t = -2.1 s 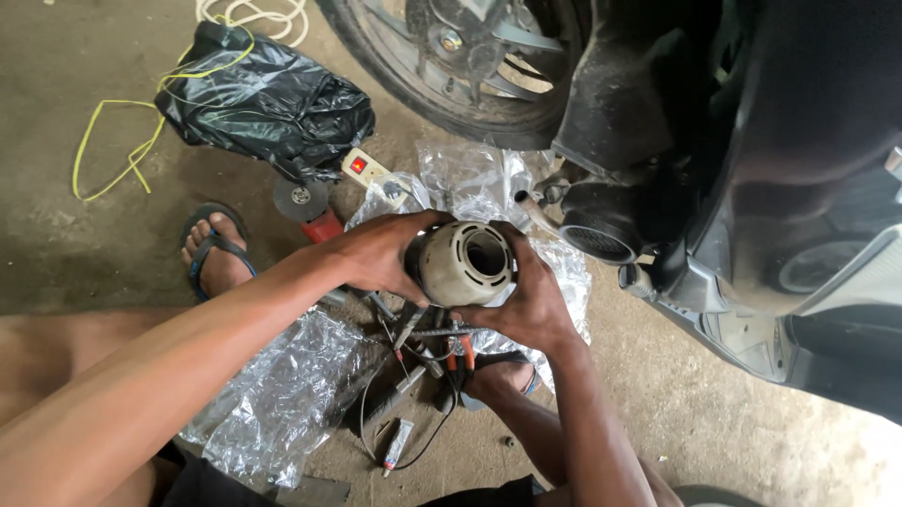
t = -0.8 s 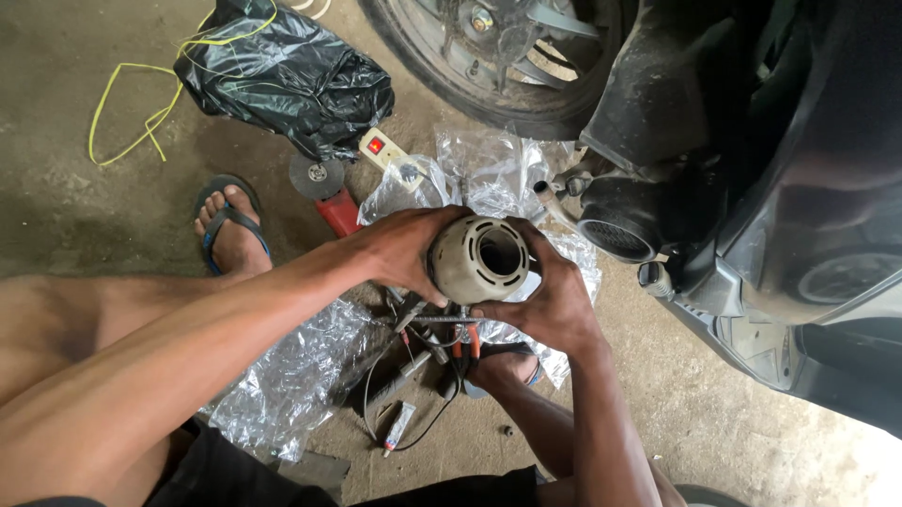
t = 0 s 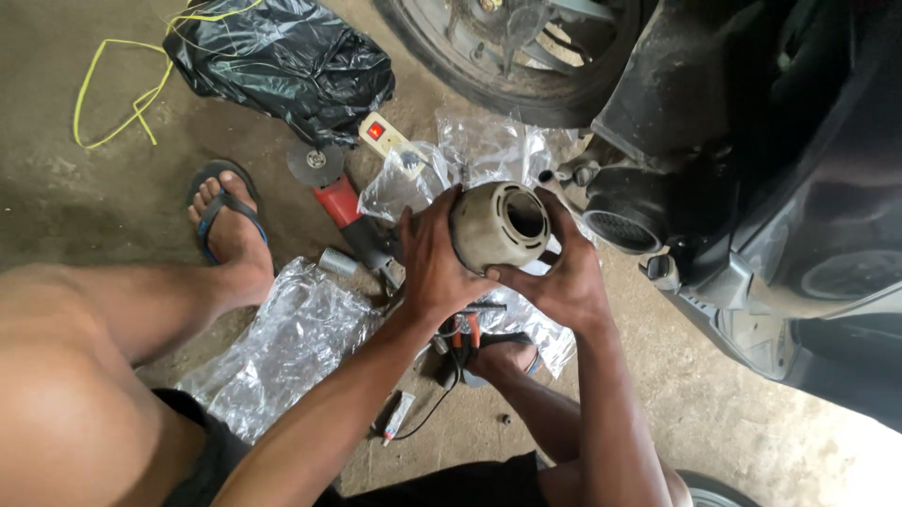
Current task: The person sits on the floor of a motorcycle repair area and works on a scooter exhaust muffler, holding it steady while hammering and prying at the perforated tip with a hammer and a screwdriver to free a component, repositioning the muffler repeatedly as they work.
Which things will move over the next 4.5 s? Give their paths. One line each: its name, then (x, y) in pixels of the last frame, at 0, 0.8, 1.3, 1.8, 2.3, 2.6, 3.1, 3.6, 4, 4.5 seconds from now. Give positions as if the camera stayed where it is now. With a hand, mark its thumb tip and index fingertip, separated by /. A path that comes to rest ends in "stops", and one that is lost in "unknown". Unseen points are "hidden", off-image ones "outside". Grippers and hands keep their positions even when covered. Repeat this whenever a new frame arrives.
exhaust muffler with perforated tip: (482, 231) (467, 236) (462, 265) (466, 279) (473, 248) (471, 252) (476, 260) (478, 258) (478, 263) (481, 272)
left hand: (495, 272)/(456, 187) (491, 269)/(473, 202) (495, 327)/(437, 228) (490, 321)/(437, 239) (481, 297)/(444, 204) (441, 297)/(409, 181) (501, 310)/(460, 218) (484, 298)/(473, 220) (485, 313)/(462, 213) (475, 328)/(462, 210)
right hand: (489, 273)/(538, 193) (476, 274)/(521, 194) (448, 315)/(509, 227) (507, 299)/(538, 235) (478, 260)/(501, 203) (491, 275)/(509, 215) (485, 269)/(503, 213) (459, 277)/(508, 217) (562, 245)/(577, 184) (607, 202)/(704, 77)

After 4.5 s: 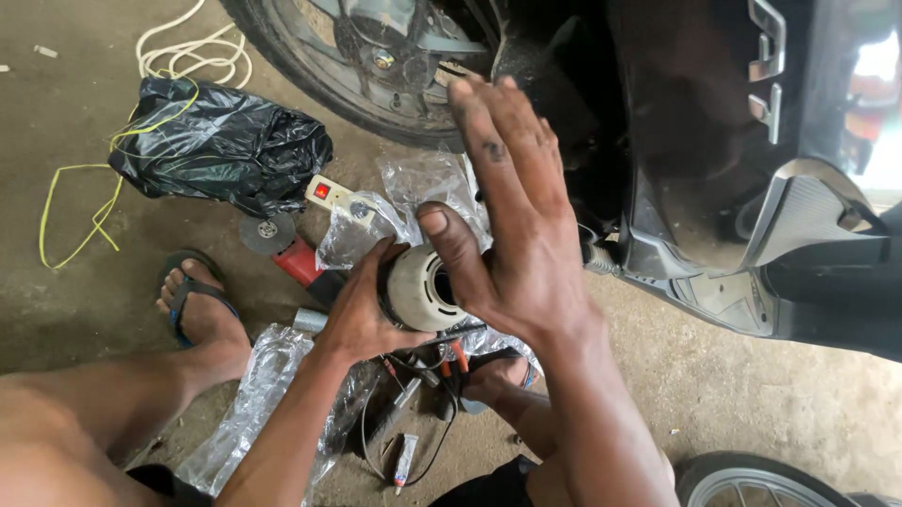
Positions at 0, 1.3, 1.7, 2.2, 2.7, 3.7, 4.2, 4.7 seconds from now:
exhaust muffler with perforated tip: (420, 289) (409, 296) (407, 301) (375, 282) (392, 225) (438, 235) (427, 249) (404, 287)
metal hammer with dark handle: (395, 407) (395, 407) (395, 407) (395, 407) (395, 407) (400, 388) (426, 388) (492, 376)
left hand: (428, 341)/(389, 238) (434, 333)/(384, 266) (431, 340)/(389, 268) (390, 301)/(335, 234) (393, 211)/(335, 144) (433, 234)/(407, 154) (428, 255)/(393, 179) (418, 320)/(382, 241)
right hand: (418, 211)/(459, 93) (507, 211)/(470, 182) (421, 210)/(405, 183) (497, 271)/(484, 261) (444, 350)/(445, 351) (391, 385)/(412, 379) (426, 379)/(435, 383) (476, 352)/(482, 344)

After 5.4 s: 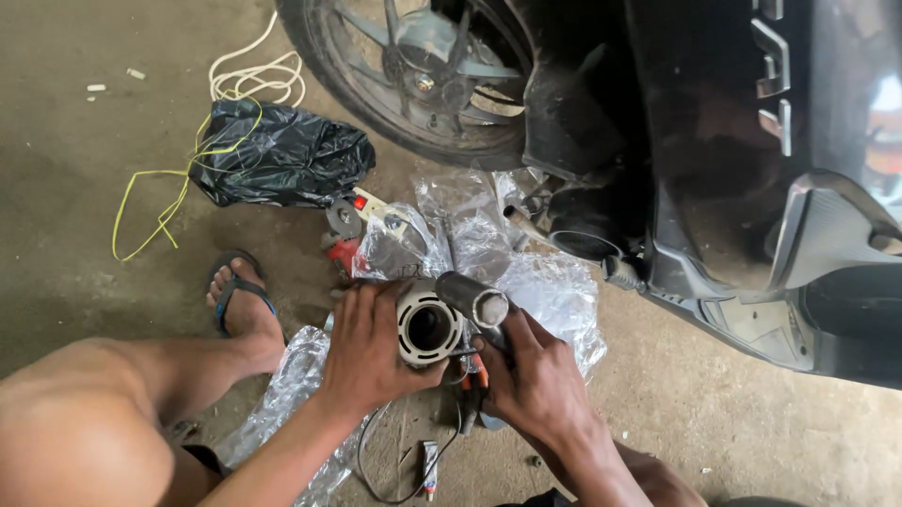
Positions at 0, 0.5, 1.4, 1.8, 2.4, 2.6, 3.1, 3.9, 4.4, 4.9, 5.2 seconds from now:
exhaust muffler with perforated tip: (423, 324) (427, 322) (430, 323) (433, 321) (427, 324) (429, 316) (429, 321) (432, 274) (389, 299) (382, 298) (374, 299)
metal hammer with dark handle: (492, 335) (488, 316) (491, 324) (491, 318) (449, 329) (450, 330) (455, 337) (496, 328) (498, 361) (548, 359) (503, 361)
left hand: (443, 357)/(406, 282) (449, 361)/(409, 287) (462, 353)/(430, 286) (465, 352)/(431, 284) (464, 363)/(430, 281) (465, 365)/(432, 280) (464, 367)/(432, 282) (450, 320)/(436, 235) (393, 331)/(345, 260) (348, 322)/(325, 241) (346, 307)/(318, 236)
right hand: (479, 349)/(490, 324) (490, 345)/(494, 322) (487, 346)/(491, 319) (485, 338)/(489, 311) (470, 351)/(480, 313) (465, 354)/(472, 319) (459, 366)/(472, 338) (487, 291)/(493, 286) (459, 338)/(458, 320) (505, 339)/(498, 315) (460, 340)/(461, 334)

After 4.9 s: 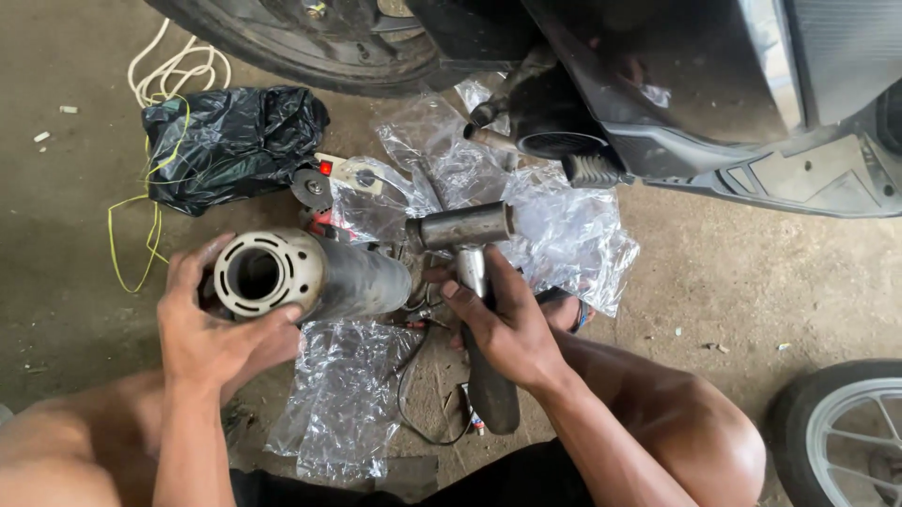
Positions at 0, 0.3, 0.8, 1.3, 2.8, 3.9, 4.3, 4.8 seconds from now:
exhaust muffler with perforated tip: (324, 277) (319, 281) (300, 287) (291, 286) (315, 301) stops
metal hammer with dark handle: hidden hidden (457, 349) (335, 370) hidden hidden (211, 492) hidden
left hand: (293, 314)/(229, 240) (290, 298)/(224, 238) (287, 307)/(205, 258) (284, 300)/(221, 256) (314, 321)/(254, 268) (315, 323)/(250, 271) (320, 328)/(252, 271) (311, 320)/(246, 270)
right hand: (451, 287)/(447, 258) (413, 299)/(421, 290) (396, 313)/(404, 300) (350, 313)/(357, 288) (353, 335)/(360, 309) (373, 321)/(388, 290) (370, 345)/(361, 312) (382, 315)/(381, 296)

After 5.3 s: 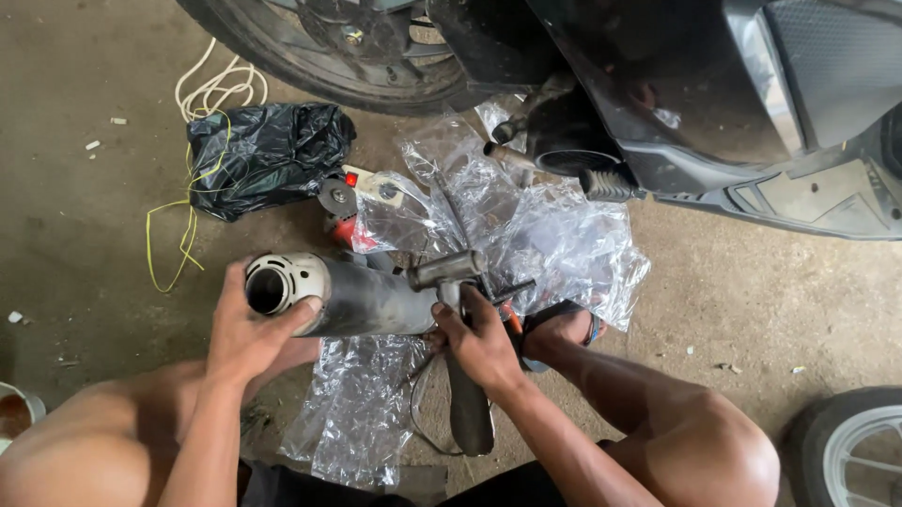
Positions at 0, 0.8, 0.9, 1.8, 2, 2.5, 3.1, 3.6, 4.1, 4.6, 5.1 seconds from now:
exhaust muffler with perforated tip: (342, 294) (340, 297) (344, 297) (348, 291) (350, 295) (361, 294) (368, 292) (368, 293) (372, 292) (377, 295) (381, 297)
metal hammer with dark handle: (458, 342) (440, 422) (442, 421) (463, 371) stops
screwdriver: hidden hidden hidden hidden (462, 347) (399, 324) (401, 312) (404, 309) (388, 331) (370, 353) (350, 340)
left hand: (327, 308)/(273, 261) (307, 309)/(268, 268) (313, 309)/(271, 268) (335, 307)/(282, 263) (336, 304)/(281, 259) (346, 304)/(293, 255) (360, 311)/(302, 259) (362, 316)/(305, 260) (363, 318)/(306, 266) (352, 326)/(317, 258) (336, 338)/(332, 258)
right hand: (439, 306)/(443, 291) (434, 405)/(444, 411) (431, 414)/(442, 416) (450, 354)/(457, 355) (452, 350)/(464, 342) (402, 337)/(383, 317) (394, 317)/(378, 324) (413, 317)/(393, 296) (394, 339)/(386, 311) (379, 337)/(369, 308) (352, 343)/(345, 313)

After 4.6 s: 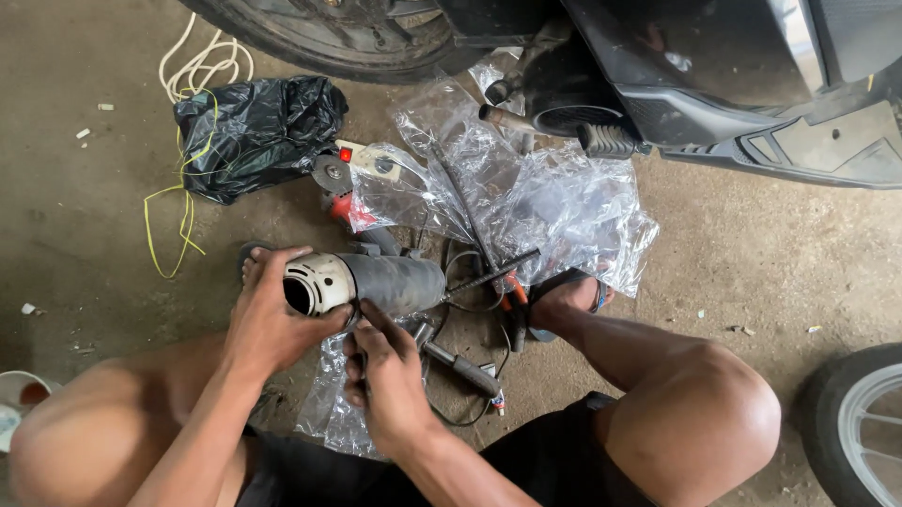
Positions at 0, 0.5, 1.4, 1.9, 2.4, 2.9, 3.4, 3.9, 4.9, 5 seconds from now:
screwdriver: (358, 345) (335, 333) (288, 338) (280, 333) (414, 346) (420, 248) hidden hidden hidden hidden
left hand: (343, 318)/(302, 251) (327, 331)/(316, 250) (342, 338)/(328, 260) (334, 333)/(331, 262) (353, 338)/(325, 259) (358, 333)/(314, 259) (347, 337)/(308, 269) (354, 334)/(310, 267) (358, 337)/(308, 280) (352, 341)/(306, 281)
right hand: (364, 329)/(356, 300) (335, 337)/(329, 306) (302, 309)/(290, 309) (299, 299)/(293, 288) (387, 358)/(415, 286) (408, 245)/(399, 266) (358, 208)/(360, 216) (427, 150)/(406, 150) (394, 215)/(383, 207) (376, 219)/(372, 219)

